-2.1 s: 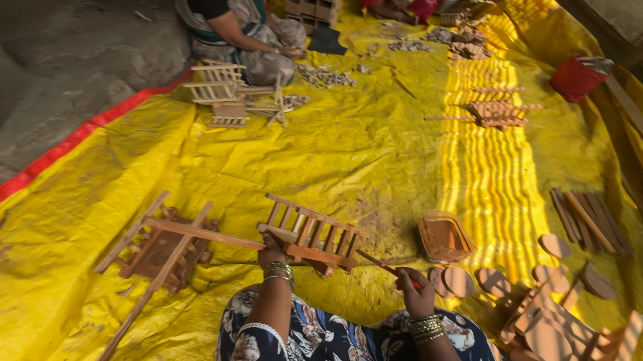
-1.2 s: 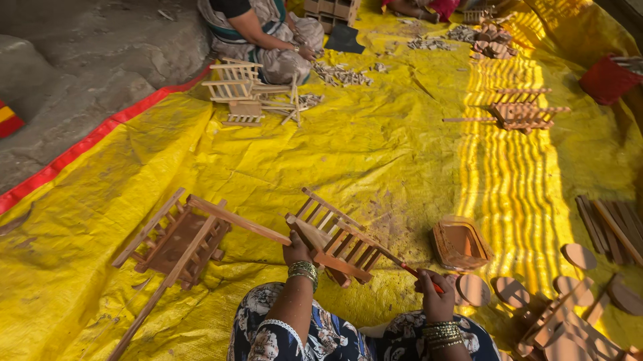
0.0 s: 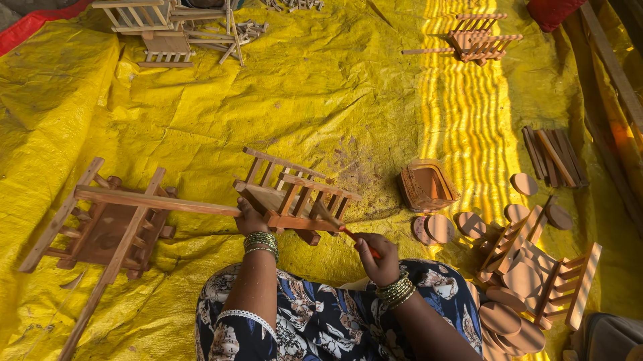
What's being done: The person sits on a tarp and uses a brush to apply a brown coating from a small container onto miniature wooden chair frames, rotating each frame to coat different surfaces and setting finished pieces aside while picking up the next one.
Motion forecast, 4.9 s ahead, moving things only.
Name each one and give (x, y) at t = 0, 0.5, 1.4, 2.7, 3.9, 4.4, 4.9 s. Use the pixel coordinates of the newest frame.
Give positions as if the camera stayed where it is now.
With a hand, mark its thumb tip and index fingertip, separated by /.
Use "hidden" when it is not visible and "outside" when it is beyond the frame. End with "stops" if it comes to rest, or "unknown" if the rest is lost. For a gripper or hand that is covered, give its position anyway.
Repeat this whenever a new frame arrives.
paintbrush with red-orange handle: (345, 230) (342, 237) (333, 241) (311, 243) (318, 251) (323, 249) (351, 242)
right hand: (360, 241)/(356, 238) (358, 236)/(353, 238) (348, 242)/(342, 244) (328, 249)/(322, 253) (341, 257)/(336, 258) (338, 252)/(335, 253) (366, 240)/(361, 243)

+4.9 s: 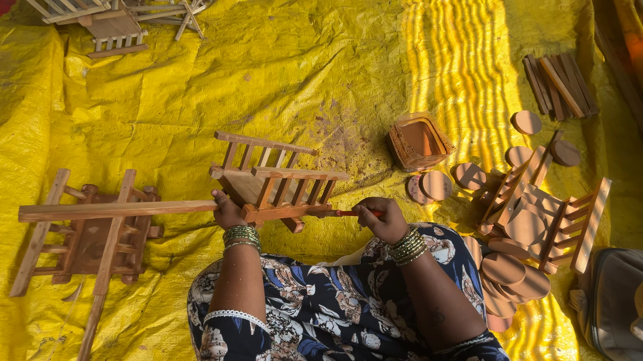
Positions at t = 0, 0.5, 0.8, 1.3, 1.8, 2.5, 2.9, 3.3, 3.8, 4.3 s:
paintbrush with red-orange handle: (342, 213) (341, 216) (345, 217) (337, 216) (322, 224) (324, 226) (353, 201) (345, 197) (351, 196) (357, 172)
left hand: (210, 187)/(224, 188) (207, 188)/(223, 189) (205, 189)/(221, 192) (202, 190)/(215, 194) (194, 200)/(212, 182) (197, 201)/(216, 192) (196, 203)/(216, 197) (198, 201)/(214, 193) (201, 193)/(219, 194) (203, 189)/(223, 192)
right hand: (356, 209)/(353, 212) (355, 218)/(351, 218) (360, 215)/(355, 216) (353, 217)/(349, 217) (343, 231)/(339, 229) (342, 237)/(338, 234) (361, 205)/(359, 202) (362, 204)/(361, 201) (366, 203)/(364, 198) (364, 184)/(364, 177)

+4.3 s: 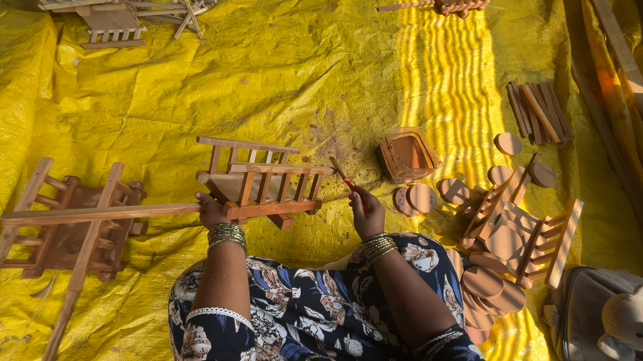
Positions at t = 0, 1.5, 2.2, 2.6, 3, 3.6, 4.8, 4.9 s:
paintbrush with red-orange handle: (347, 180) (326, 191) (293, 190) (330, 187) (340, 189) (331, 189) (326, 201) (309, 214)
left hand: (190, 188)/(210, 193) (206, 184)/(223, 189) (209, 182)/(224, 186) (208, 184)/(225, 189) (205, 185)/(222, 188) (202, 188)/(220, 192) (200, 190)/(216, 193) (198, 191)/(216, 194)
right hand: (352, 193)/(353, 186) (325, 205)/(327, 197) (306, 203)/(305, 197) (338, 196)/(338, 191) (340, 199)/(342, 190) (339, 200)/(338, 195) (329, 216)/(331, 206) (315, 229)/(316, 218)

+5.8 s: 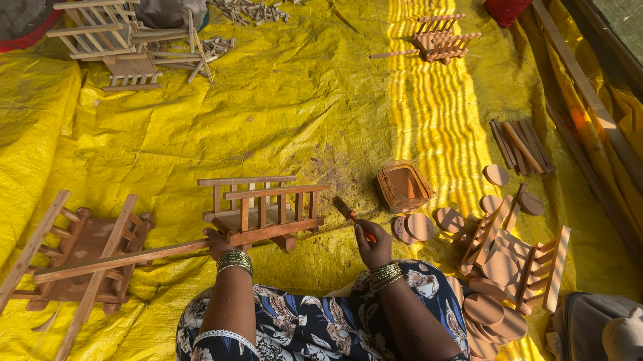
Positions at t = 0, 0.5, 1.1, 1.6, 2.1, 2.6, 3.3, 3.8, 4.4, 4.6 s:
miniature wooden cart frame with long pole: (259, 216) (258, 216) (257, 216) (257, 217) (242, 205) (252, 210) (260, 214) stops
paintbrush with red-orange handle: (354, 218) (340, 208) (348, 202) (358, 207) (352, 215) (417, 194) (417, 196) (424, 199) (428, 206) (431, 208)
left hand: (198, 226)/(218, 224) (196, 224)/(220, 226) (198, 226)/(219, 223) (199, 224)/(221, 221) (208, 206)/(210, 195) (212, 209)/(204, 209) (232, 211)/(228, 212) (233, 208)/(231, 209) stops
right hand: (355, 226)/(355, 220) (345, 221)/(345, 214) (351, 209)/(352, 204) (359, 210)/(359, 206) (368, 215)/(362, 214) (429, 198)/(426, 197) (416, 191)/(419, 194) (430, 192)/(431, 194) (446, 199)/(440, 202) (449, 202)/(443, 203)

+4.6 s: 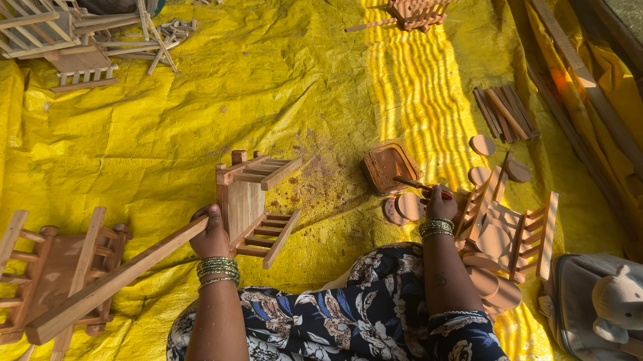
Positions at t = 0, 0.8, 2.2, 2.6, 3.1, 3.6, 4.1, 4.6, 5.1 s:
miniature wooden cart frame with long pole: (245, 206) (245, 205) (231, 211) (234, 213) (239, 210) (239, 209) (241, 208) (244, 208) (246, 204)
paintbrush with red-orange handle: (420, 186) (429, 184) (307, 203) (305, 213) (323, 201) (321, 206) (300, 238) (288, 256) (296, 252)
left hand: (215, 207)/(215, 209) (212, 205)/(213, 208) (177, 227)/(201, 232) (181, 227)/(203, 231) (185, 221)/(202, 228) (184, 223)/(206, 226) (191, 218)/(210, 224) (194, 216)/(209, 222) (195, 212)/(214, 219)
right hand: (438, 178)/(432, 180) (435, 183)/(437, 179) (329, 189)/(321, 195) (325, 196)/(317, 204) (339, 185)/(332, 191) (317, 207)/(321, 203) (305, 244)/(305, 241) (302, 262)/(303, 258) (313, 261)/(312, 257)

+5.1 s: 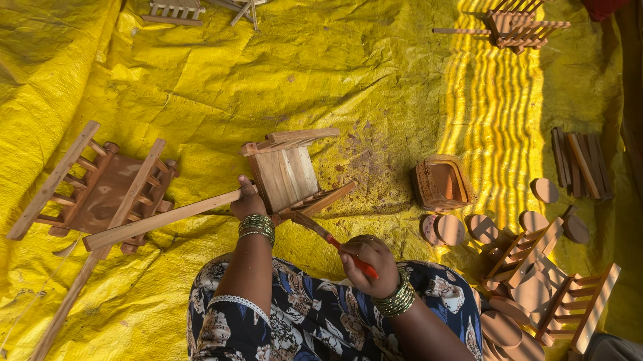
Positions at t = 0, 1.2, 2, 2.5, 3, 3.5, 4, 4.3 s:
paintbrush with red-orange handle: (332, 241) (337, 236) (332, 235) (348, 225) (335, 243) (316, 243) (317, 251) (333, 237)
left hand: (240, 171)/(253, 183) (239, 171)/(254, 186) (231, 174)/(246, 190) (228, 176)/(245, 189) (231, 175)/(251, 190) (237, 173)/(254, 186) (240, 177)/(257, 186) (239, 171)/(257, 178)
right hand: (345, 255)/(346, 251) (351, 243)/(351, 243) (344, 246)/(342, 242) (352, 239)/(350, 235) (348, 260)/(347, 254) (322, 268)/(322, 258) (319, 267)/(320, 258) (340, 246)/(339, 241)

